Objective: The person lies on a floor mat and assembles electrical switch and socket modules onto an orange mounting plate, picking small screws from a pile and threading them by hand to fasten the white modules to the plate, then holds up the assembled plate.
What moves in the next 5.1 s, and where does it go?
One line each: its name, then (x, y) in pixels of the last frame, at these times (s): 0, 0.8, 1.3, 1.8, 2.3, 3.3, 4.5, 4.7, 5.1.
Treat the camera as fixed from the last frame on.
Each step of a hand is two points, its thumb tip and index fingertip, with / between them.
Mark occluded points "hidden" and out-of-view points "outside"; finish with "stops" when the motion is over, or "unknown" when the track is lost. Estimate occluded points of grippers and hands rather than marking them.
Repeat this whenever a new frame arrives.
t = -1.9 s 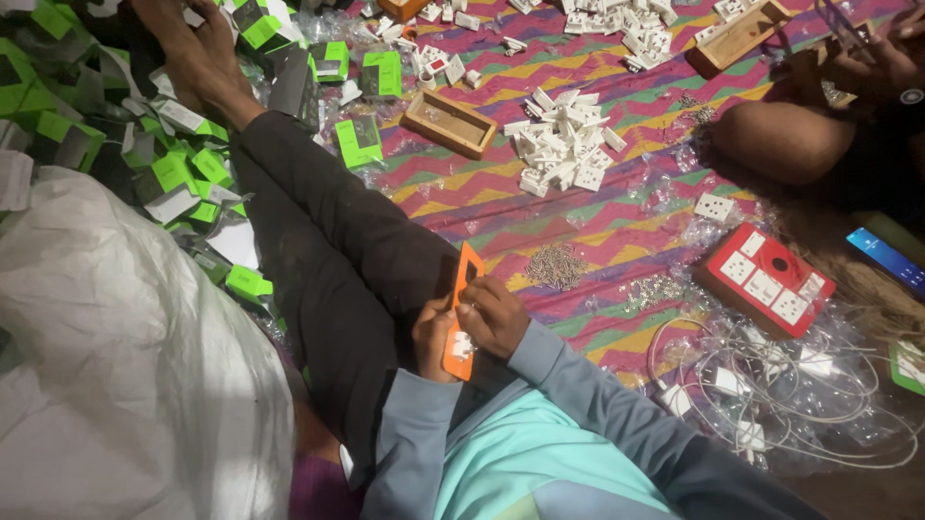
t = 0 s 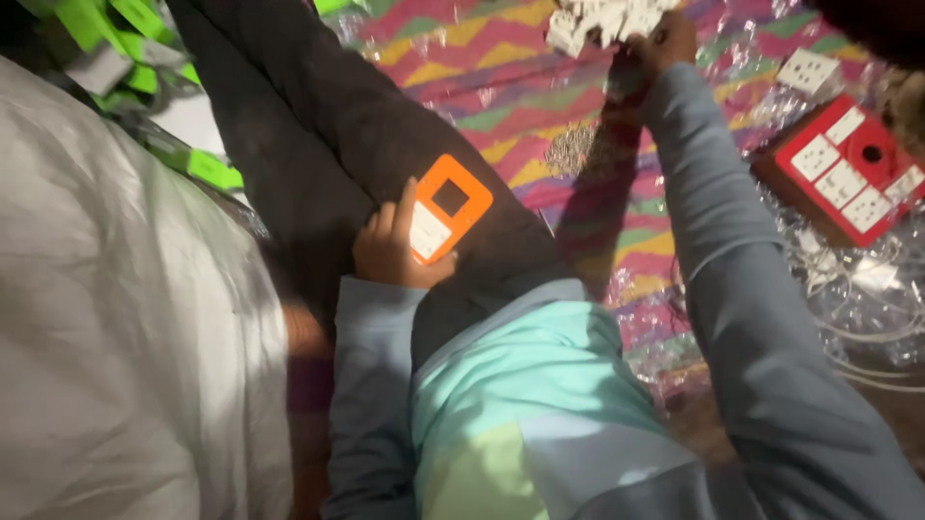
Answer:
orange mounting plate: (441, 214) (441, 211) (427, 227) (436, 224) (455, 244) (425, 249) (434, 237) (431, 237) (414, 235)
white socket module: hidden (506, 187) (479, 210) (487, 210) (496, 227) (460, 233) (469, 217) (467, 218) (445, 217)
left hand: (451, 253)/(411, 182) (459, 225)/(425, 175) (487, 235)/(454, 189) (489, 237)/(451, 190) (503, 257)/(452, 211) (471, 254)/(436, 220) (477, 239)/(441, 208) (476, 241)/(440, 210) (462, 239)/(430, 214)
right hand: (612, 27)/(643, 7) (523, 168)/(513, 170) (478, 213)/(482, 172) (487, 212)/(486, 183) (506, 233)/(516, 176) (594, 159)/(605, 156) (521, 188)/(517, 183) (495, 200)/(497, 200) (468, 227)/(459, 220)

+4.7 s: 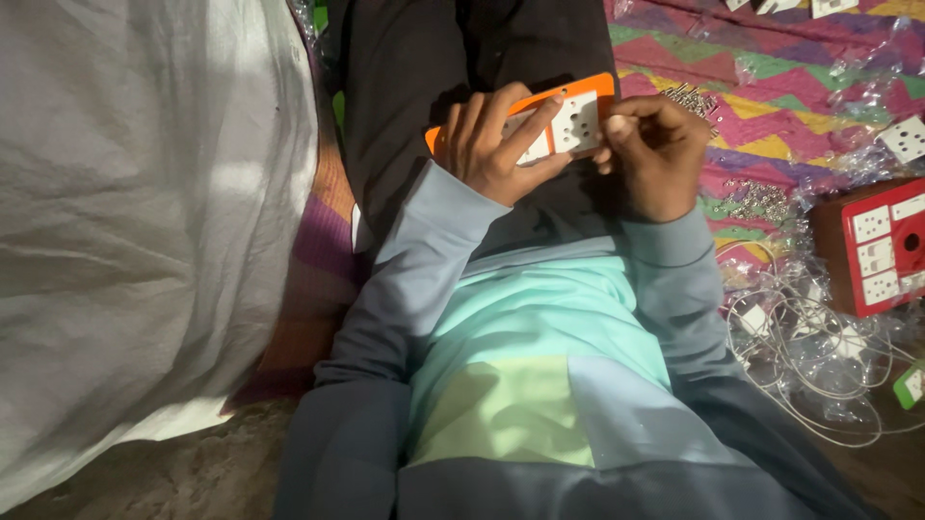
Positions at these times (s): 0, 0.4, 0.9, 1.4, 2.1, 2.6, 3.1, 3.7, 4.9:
orange mounting plate: (522, 127) (510, 113) (503, 115) (507, 117) (511, 121) (507, 116) (515, 119) (520, 118) (514, 109)
white socket module: (575, 123) (554, 109) (548, 108) (556, 113) (552, 116) (555, 117) (567, 115) (570, 118) (559, 102)
left hand: (562, 155)/(558, 97) (555, 145)/(544, 96) (540, 143)/(532, 89) (549, 148)/(536, 90) (541, 149)/(532, 90) (552, 149)/(535, 94) (556, 148)/(548, 91) (551, 149)/(557, 89) (551, 141)/(561, 81)
right hand: (611, 118)/(612, 120) (565, 136)/(558, 123) (563, 146)/(559, 126) (589, 136)/(584, 129) (625, 139)/(611, 163) (600, 127)/(596, 120) (595, 117)/(596, 111) (575, 106)/(584, 99) (701, 146)/(737, 130)

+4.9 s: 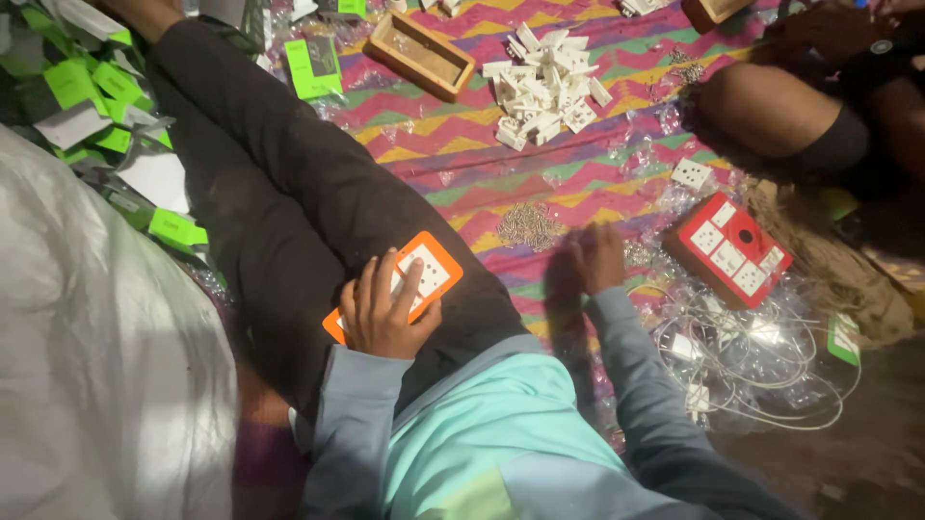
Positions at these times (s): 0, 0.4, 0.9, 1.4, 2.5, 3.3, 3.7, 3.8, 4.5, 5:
orange mounting plate: (393, 290) (395, 284) (368, 282) (429, 276) (443, 268) (441, 268) (448, 267) (441, 272) stops
white socket module: (423, 272) (419, 264) (365, 247) (420, 238) (440, 233) (437, 235) (442, 234) (442, 234) (439, 238) (434, 239)
left hand: (433, 298)/(416, 260) (422, 309)/(408, 257) (368, 303)/(370, 243) (399, 284)/(443, 247) (425, 278)/(453, 246) (423, 276)/(455, 242) (427, 271)/(459, 246) (427, 274)/(456, 246) (425, 274)/(458, 249) (418, 276)/(455, 250)
right hand: (566, 240)/(584, 219) (586, 253)/(590, 248) (596, 238)/(600, 235) (591, 227)/(594, 221) (448, 229)/(449, 225) (454, 235)/(455, 227) (467, 253)/(462, 229) (467, 262)/(456, 237) (471, 262)/(451, 235) (479, 262)/(463, 243)

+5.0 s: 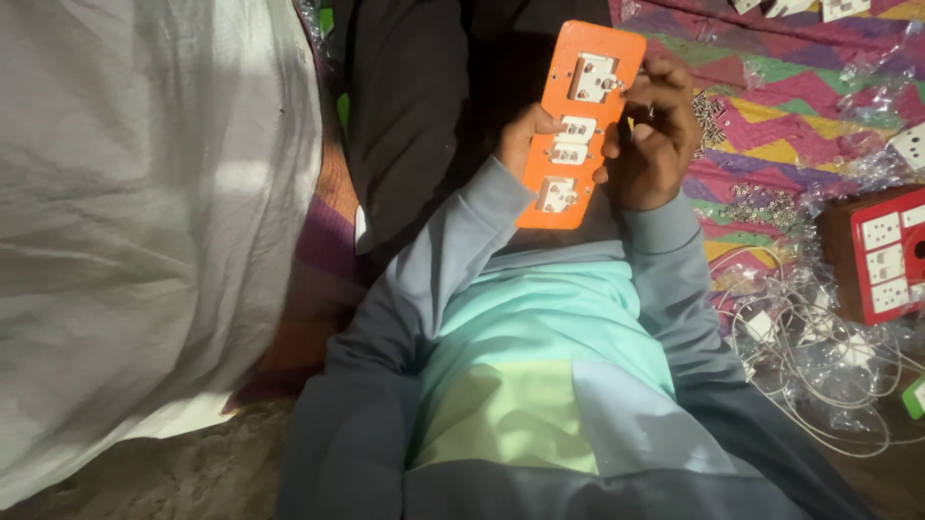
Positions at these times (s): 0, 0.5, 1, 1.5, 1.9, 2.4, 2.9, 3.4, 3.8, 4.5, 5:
orange mounting plate: (577, 126) (577, 127) (577, 127) (573, 128) (575, 126) (538, 139) (514, 133) (528, 132) stops
white socket module: (594, 78) (593, 80) (593, 81) (589, 83) (590, 79) (561, 90) (531, 80) (543, 80) (538, 80) (543, 84) (542, 88)
left hand: (552, 118)/(608, 105) (553, 120)/(607, 109) (550, 124)/(604, 103) (548, 123)/(598, 102) (545, 123)/(600, 96) (518, 130)/(562, 122) (494, 122)/(537, 104) (506, 122)/(553, 99) (500, 120)/(542, 101) (505, 123)/(545, 113) (505, 125)/(536, 108)
right hand: (645, 132)/(637, 99) (642, 125)/(620, 78) (645, 128)/(618, 73) (647, 130)/(616, 78) (630, 104)/(627, 97) (604, 102)/(618, 90) (606, 96)/(613, 80) (604, 96)/(607, 82) (599, 95)/(608, 80) (604, 101)/(605, 101) (592, 107)/(605, 83)

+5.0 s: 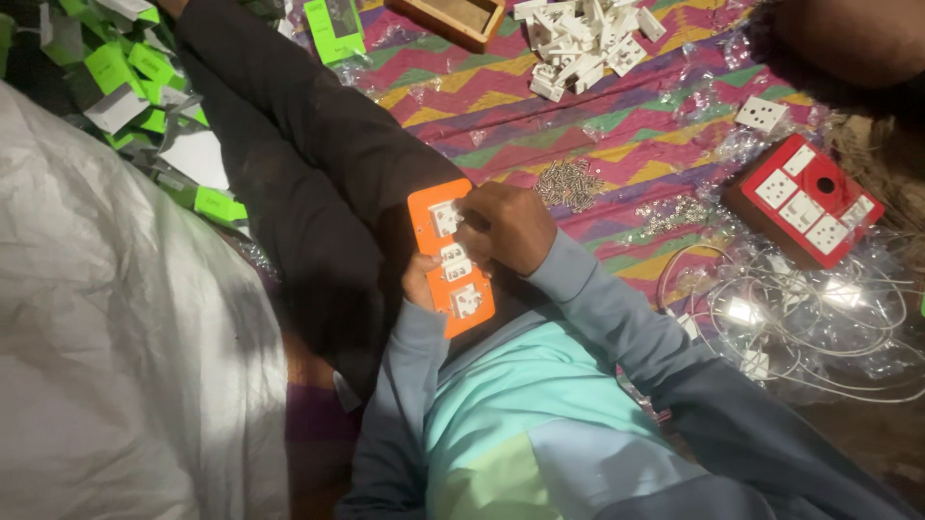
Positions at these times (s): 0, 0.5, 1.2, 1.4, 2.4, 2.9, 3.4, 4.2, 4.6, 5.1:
orange mounting plate: (451, 259) (463, 250) (472, 239) (469, 243) (473, 237) (471, 236) (471, 236) (457, 254) (458, 253) (468, 239)
white socket module: (445, 218) (456, 210) (465, 200) (461, 203) (466, 199) (464, 197) (464, 195) (448, 212) (449, 215) (458, 199)
left hand: (431, 258)/(450, 233) (443, 250)/(471, 236) (451, 238)/(484, 216) (448, 242)/(482, 219) (454, 238)/(486, 211) (450, 235)/(479, 203) (452, 232)/(483, 208) (433, 253)/(474, 224) (433, 255)/(475, 229) (443, 239)/(481, 221)
right hand: (466, 228)/(465, 209) (470, 220)/(472, 205) (475, 206)/(475, 200) (475, 205)/(472, 198) (482, 207)/(477, 195) (479, 202)/(477, 194) (470, 206)/(474, 201) (538, 23)/(481, 35) unknown

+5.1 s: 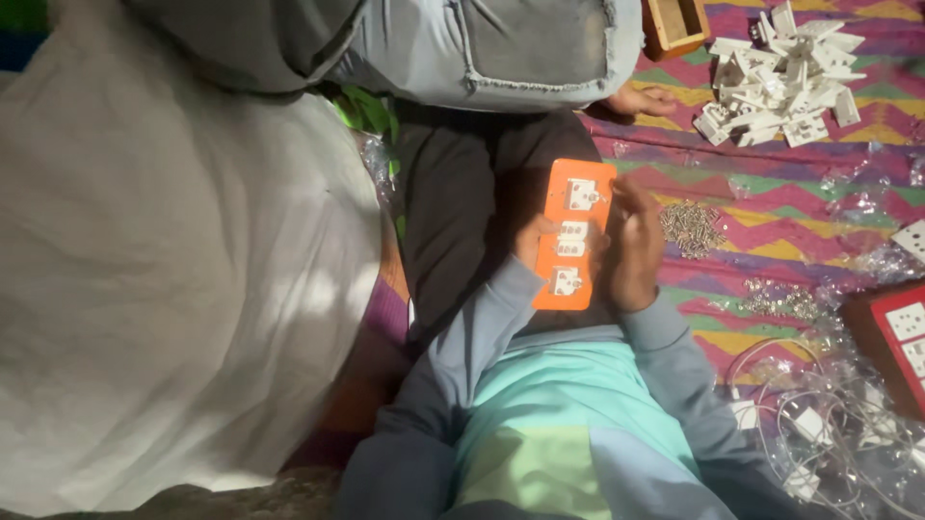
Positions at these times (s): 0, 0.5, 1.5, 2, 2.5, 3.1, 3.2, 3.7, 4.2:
right hand: (632, 217)/(624, 183) (619, 225)/(596, 185) (608, 201)/(609, 195) (609, 202)/(607, 196) (604, 206)/(611, 197) (612, 214)/(612, 199) stops

